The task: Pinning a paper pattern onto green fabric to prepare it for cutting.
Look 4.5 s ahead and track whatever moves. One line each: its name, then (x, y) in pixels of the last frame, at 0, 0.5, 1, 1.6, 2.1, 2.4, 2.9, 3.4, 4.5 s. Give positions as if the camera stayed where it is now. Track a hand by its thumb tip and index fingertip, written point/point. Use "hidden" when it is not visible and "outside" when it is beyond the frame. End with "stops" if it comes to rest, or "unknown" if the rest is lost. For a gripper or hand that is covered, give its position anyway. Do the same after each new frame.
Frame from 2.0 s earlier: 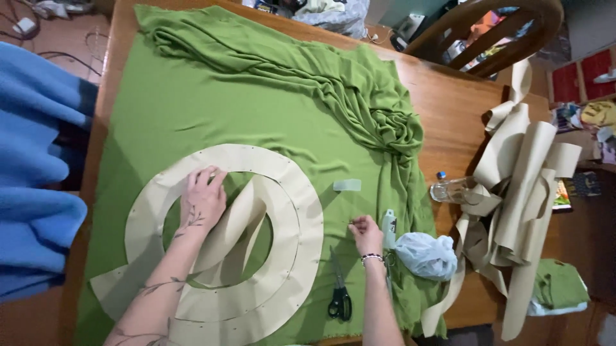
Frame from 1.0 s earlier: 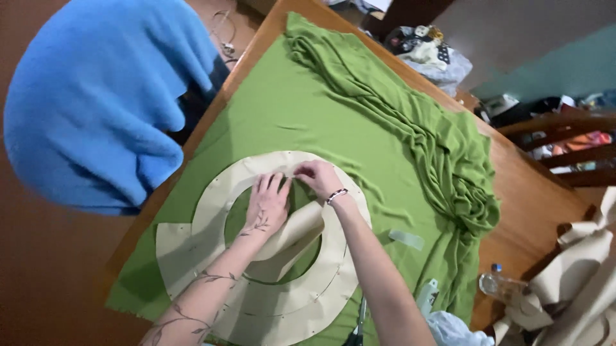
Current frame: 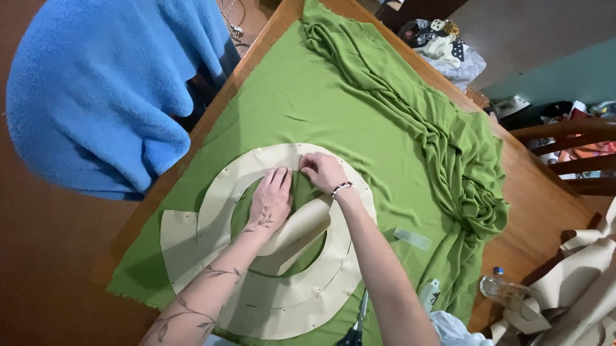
sewing pin: hidden hidden hidden (390, 276) (364, 222) (271, 173) (273, 173) (270, 174) hidden
left hand: (286, 193)/(289, 172) (283, 198)/(287, 175) (260, 211)/(264, 197) (250, 229)/(254, 223) (264, 215)/(264, 203) (278, 205)/(267, 183) (274, 201)/(261, 180) (268, 201)/(264, 180) (293, 280)/(303, 275)
right hand: (302, 170)/(301, 168) (313, 174)/(314, 166) (385, 279)/(394, 273) (389, 278)/(393, 283) (364, 228)/(365, 222) (278, 172)/(276, 169) (278, 174)/(277, 170) (275, 172)/(275, 171) (386, 303)/(389, 302)

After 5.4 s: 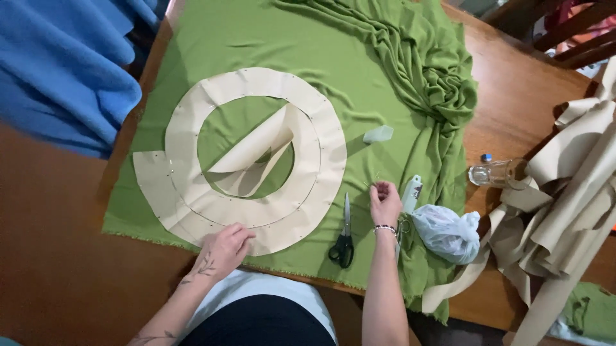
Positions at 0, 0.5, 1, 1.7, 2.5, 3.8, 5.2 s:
sewing pin: hidden hidden hidden (370, 195) (302, 130) (293, 89) (278, 112)
left hand: (247, 241)/(253, 240) (280, 218)/(288, 213) (262, 182)/(270, 171) (235, 143)/(218, 108) (284, 138)/(287, 119) (283, 139)/(286, 120) (250, 102)/(248, 98)
right hand: (372, 188)/(376, 183) (369, 188)/(368, 184) (361, 192)/(364, 183) (369, 202)/(371, 199) (312, 136)/(311, 136) (301, 88)/(300, 87) (286, 114)/(284, 113)

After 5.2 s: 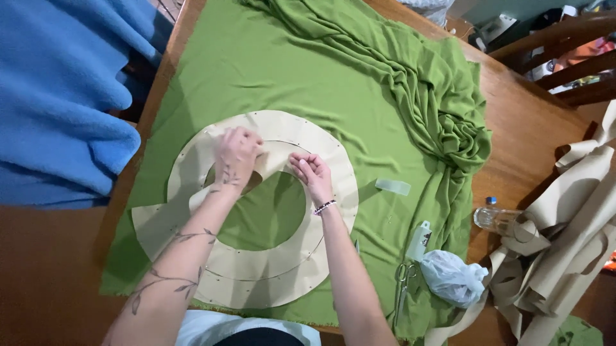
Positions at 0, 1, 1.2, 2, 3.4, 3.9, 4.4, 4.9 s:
sewing pin: (293, 157) (308, 153) (307, 153) (306, 151) hidden hidden hidden hidden
sewing pin: hidden hidden hidden hidden hidden hidden (400, 226) (278, 145)
left hand: (263, 147)/(261, 144) (287, 182)/(294, 162) (286, 182)/(292, 159) (290, 180)/(294, 156) (281, 181)/(282, 159) (281, 187)/(277, 159) (281, 189)/(276, 157) (284, 191)/(278, 158)
right hand: (300, 160)/(298, 158) (311, 159)/(312, 157) (311, 159)/(313, 157) (311, 159)/(309, 156) (383, 223)/(390, 216) (388, 223)/(391, 223) (399, 228)/(403, 224) (280, 150)/(278, 146)

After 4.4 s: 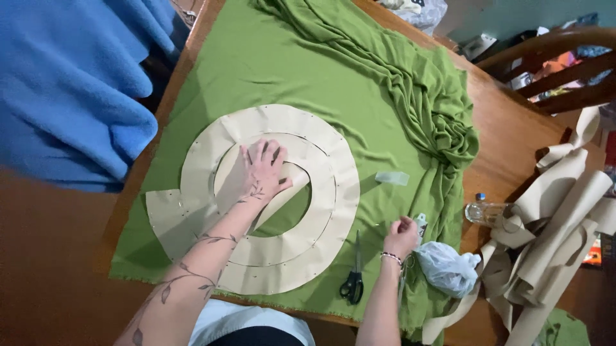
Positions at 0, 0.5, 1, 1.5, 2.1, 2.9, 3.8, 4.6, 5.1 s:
sewing pin: (398, 220) (285, 139) (275, 132) (274, 133) (272, 134) (271, 138) (244, 146) (239, 152) hidden
left hand: (288, 180)/(284, 150) (290, 183)/(286, 151) (290, 179)/(285, 149) (292, 177)/(269, 144) (291, 176)/(273, 154) (278, 188)/(252, 160) (273, 196)/(245, 162) (271, 195)/(244, 160) (270, 192)/(249, 162)
right hand: (396, 222)/(400, 218) (287, 144)/(286, 140) (281, 138)/(280, 134) (282, 139)/(281, 136) (277, 138)/(277, 134) (274, 145)/(273, 141) (249, 150)/(247, 147) (243, 144)/(243, 148) (297, 147)/(289, 140)

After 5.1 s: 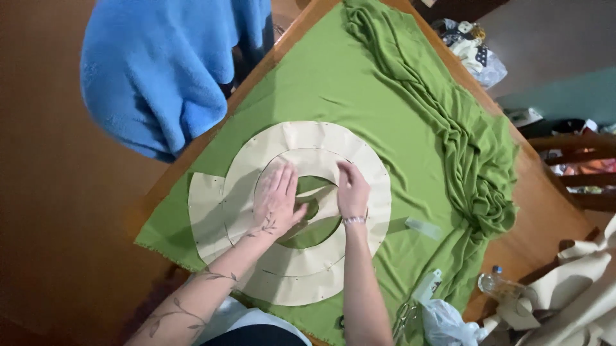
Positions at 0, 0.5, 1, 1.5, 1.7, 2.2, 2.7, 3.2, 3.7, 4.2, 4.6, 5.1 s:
sewing pin: hidden hidden hidden (395, 268) (377, 266) (344, 231) (337, 232) (335, 234) (325, 246) (323, 246) (324, 242) (323, 238)
left hand: (306, 206)/(296, 171) (317, 191)/(307, 161) (280, 176)/(259, 140) (255, 257)/(249, 236) (288, 235)/(279, 212) (347, 196)/(352, 193) (340, 201)/(353, 197) (337, 209)/(357, 194) (327, 233)/(330, 231) (326, 231)/(324, 228) (320, 228)/(325, 228) (321, 226)/(328, 229)
right hand: (343, 171)/(338, 162) (378, 269)/(377, 263) (388, 265)/(393, 259) (391, 273)/(393, 270) (376, 270)/(378, 268) (354, 244)/(353, 243) (343, 242)/(342, 239) (342, 245)/(342, 242) (322, 246)/(323, 246) (320, 246)/(320, 244) (318, 242)/(318, 241) (320, 241)/(319, 240)

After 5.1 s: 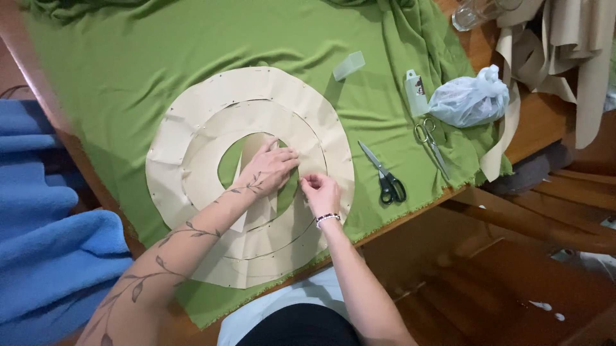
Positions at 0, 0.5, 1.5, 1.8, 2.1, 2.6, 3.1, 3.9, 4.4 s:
small translucent pin container: (348, 65) (348, 65) (351, 78) (359, 99) (354, 95) (353, 89) (339, 65) stops
small bunch of sewing pins: hidden hidden hidden hidden hidden (378, 84) (375, 104) (366, 103) (366, 103)
left hand: (290, 171)/(298, 165) (289, 178)/(299, 167) (353, 96)/(356, 65) (354, 101)/(364, 93) (347, 100)/(357, 90) (360, 99)/(360, 77) (349, 77)/(345, 51) (279, 141)/(286, 139) (272, 150)/(276, 143)
right hand: (301, 182)/(302, 181) (302, 175)/(302, 172) (360, 74)/(366, 64) (354, 104)/(352, 99) (350, 98)/(351, 92) (387, 83)/(387, 76) (376, 105)/(377, 97) (362, 123)/(360, 121) (291, 151)/(289, 147)

